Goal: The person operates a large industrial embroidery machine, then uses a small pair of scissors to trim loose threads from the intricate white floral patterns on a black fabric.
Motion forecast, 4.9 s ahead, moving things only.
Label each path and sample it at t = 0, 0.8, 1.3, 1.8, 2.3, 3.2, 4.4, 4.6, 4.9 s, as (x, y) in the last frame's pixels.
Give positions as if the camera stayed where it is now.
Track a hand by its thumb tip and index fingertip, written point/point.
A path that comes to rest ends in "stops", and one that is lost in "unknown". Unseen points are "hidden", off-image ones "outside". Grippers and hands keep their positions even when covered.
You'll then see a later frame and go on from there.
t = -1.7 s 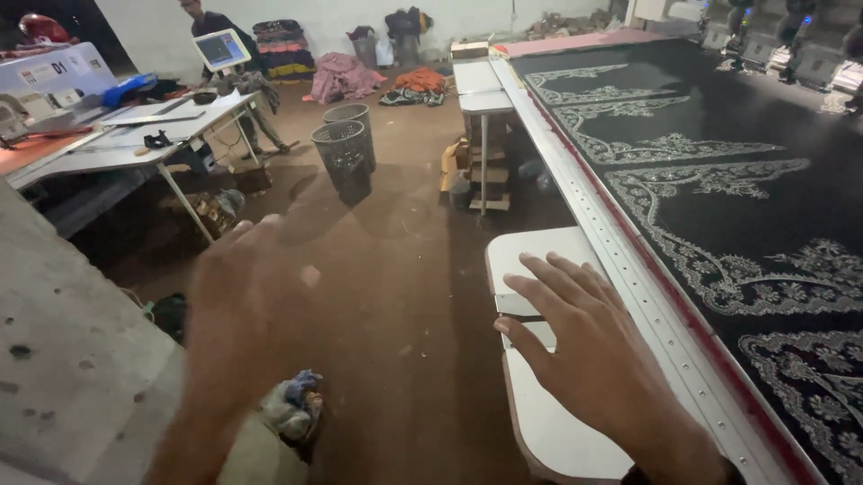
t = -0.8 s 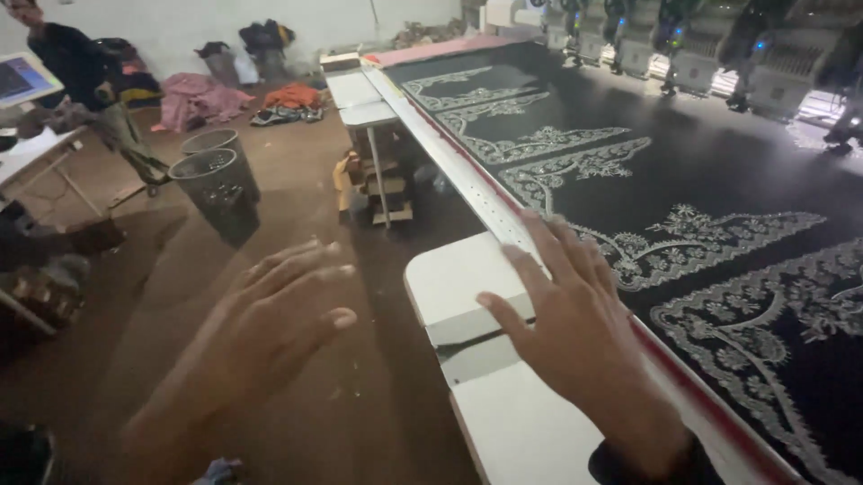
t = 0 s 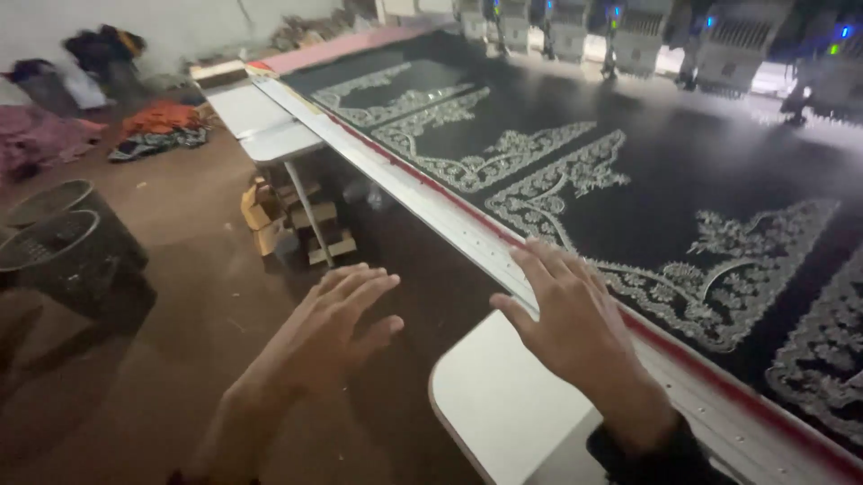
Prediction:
left hand: (400, 326)/(396, 280) (377, 175)/(389, 167) (400, 156)/(403, 158) (392, 135)/(376, 139) (378, 118)/(375, 117) (396, 154)/(398, 157) (415, 174)/(427, 175) stops
right hand: (495, 299)/(516, 248) (424, 185)/(444, 164) (425, 159)/(440, 145) (422, 169)/(434, 160) (429, 165)/(438, 162) (470, 191)/(472, 198) (463, 188)/(467, 185) stops

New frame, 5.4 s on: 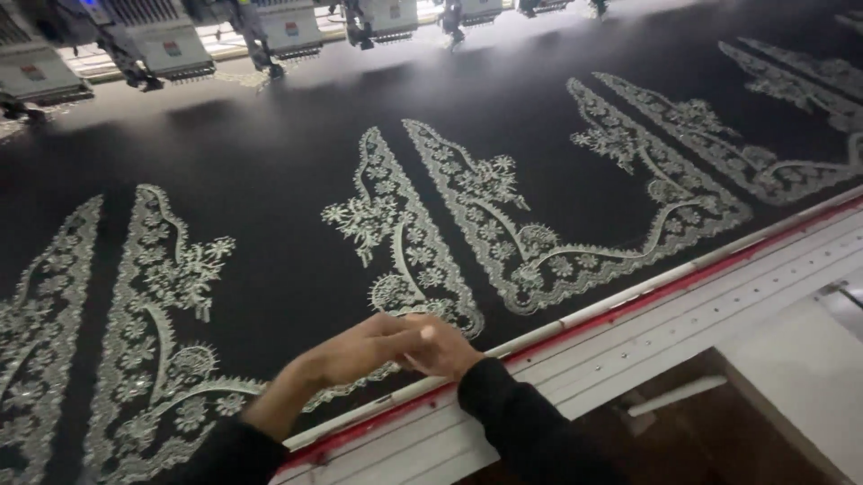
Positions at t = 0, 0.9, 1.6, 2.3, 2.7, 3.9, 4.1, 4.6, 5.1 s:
left hand: (437, 324)/(449, 355) (454, 360)/(448, 329) (510, 319)/(492, 316) (481, 336)/(469, 310) (482, 337)/(470, 309) (483, 345)/(473, 310) stops
right hand: (402, 346)/(394, 359) (604, 258)/(586, 251) (605, 249)/(596, 253) (605, 266)/(610, 270) (561, 259)/(555, 266) (551, 256)/(542, 253) (558, 262)/(552, 268) (572, 274)/(584, 279) (571, 267)/(579, 276)

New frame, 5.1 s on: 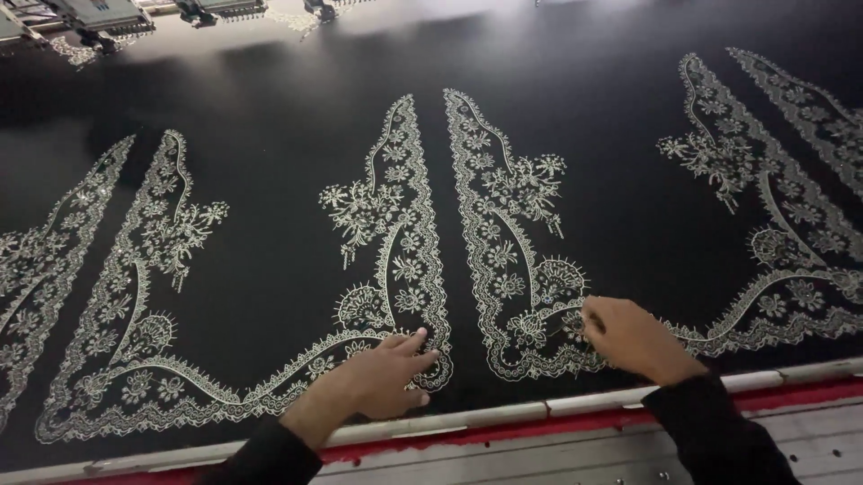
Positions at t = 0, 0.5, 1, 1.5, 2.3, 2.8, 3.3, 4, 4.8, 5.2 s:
thin loose thread: (572, 323) (572, 296) (572, 271) (572, 247) hidden hidden (573, 187) (576, 187) (577, 207) (612, 192)
left hand: (428, 401)/(440, 349) (431, 377)/(436, 348) (536, 202)/(608, 126) (439, 277)/(440, 237) (434, 271)/(428, 218) (431, 270)/(426, 216) (431, 269)/(424, 222) (431, 266)/(424, 220) stops
right hand: (588, 321)/(594, 336) (548, 339)/(542, 348) (539, 298)/(537, 305) (576, 235)/(576, 232) (535, 149)/(546, 150) (510, 260)/(523, 264) (595, 181)/(600, 176) (598, 184)/(609, 178) (597, 197)/(585, 203) (620, 163)/(619, 171)

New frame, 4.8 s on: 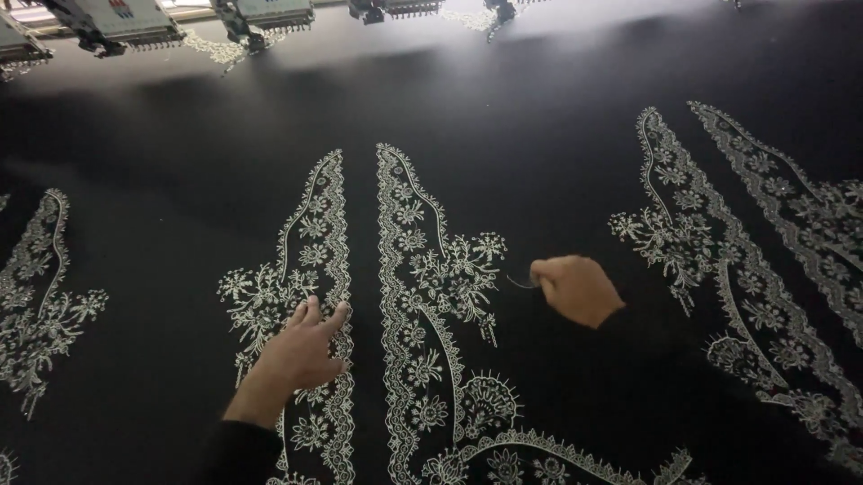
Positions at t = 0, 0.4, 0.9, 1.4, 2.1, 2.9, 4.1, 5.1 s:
thin loose thread: (522, 283) (553, 283) (540, 251) (537, 253) hidden hidden hidden hidden
left hand: (349, 366)/(345, 303) (346, 367)/(344, 297) (348, 368)/(343, 303) (347, 366)/(341, 304) (344, 361)/(344, 301) (369, 277)/(374, 278) (419, 332)/(432, 313) (189, 232)/(187, 238)
right hand: (543, 274)/(531, 277) (562, 250)/(560, 259) (566, 251)/(572, 247) (564, 247)/(559, 240) (471, 332)/(469, 335) (342, 319)/(339, 273) (423, 345)/(409, 286) (305, 299)/(307, 297)

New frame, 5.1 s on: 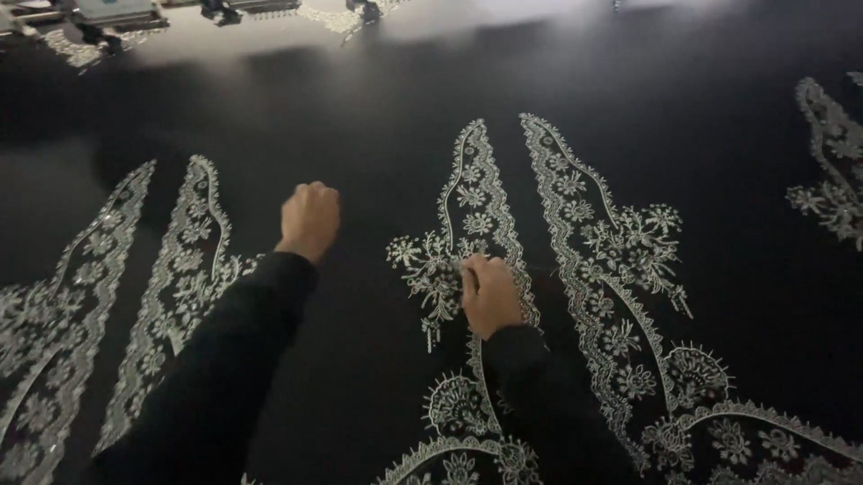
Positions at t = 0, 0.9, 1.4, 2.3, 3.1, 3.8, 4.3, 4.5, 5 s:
left hand: (331, 204)/(328, 210) (326, 257)/(334, 273) (366, 327)/(378, 341) (394, 331)/(397, 336) (346, 258)/(346, 256) (356, 333)/(366, 346) (414, 367)/(391, 327) (454, 444)/(442, 387) (542, 417)/(532, 358)
right hand: (465, 271)/(463, 270) (469, 270)/(469, 274) (473, 270)/(470, 268) (475, 271)/(473, 272) (473, 272)/(472, 271) (377, 345)/(371, 348) (436, 354)/(446, 309) (473, 416)/(454, 366) (547, 277)/(544, 271)

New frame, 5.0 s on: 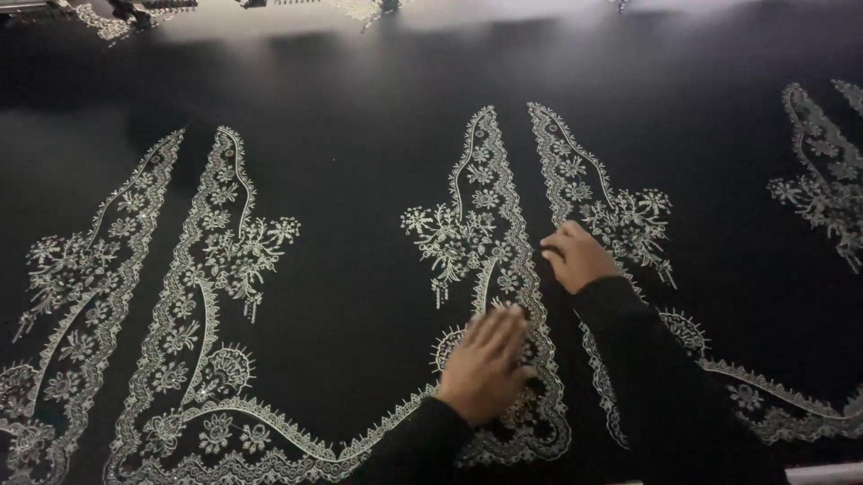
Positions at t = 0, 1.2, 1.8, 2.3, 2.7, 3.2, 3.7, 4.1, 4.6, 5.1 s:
left hand: (537, 366)/(530, 317) (464, 322)/(466, 321) (482, 327)/(488, 322) (480, 330)/(486, 326) (482, 331)/(490, 328) (486, 330)/(488, 326) stops
right hand: (546, 250)/(544, 245) (567, 252)/(568, 252) (593, 271)/(592, 269) (597, 259)/(600, 257) (594, 258)/(596, 256) (603, 266)/(593, 278) (597, 275)/(596, 283) (591, 270)/(595, 271) (587, 266)/(588, 266) (614, 298)/(613, 291)

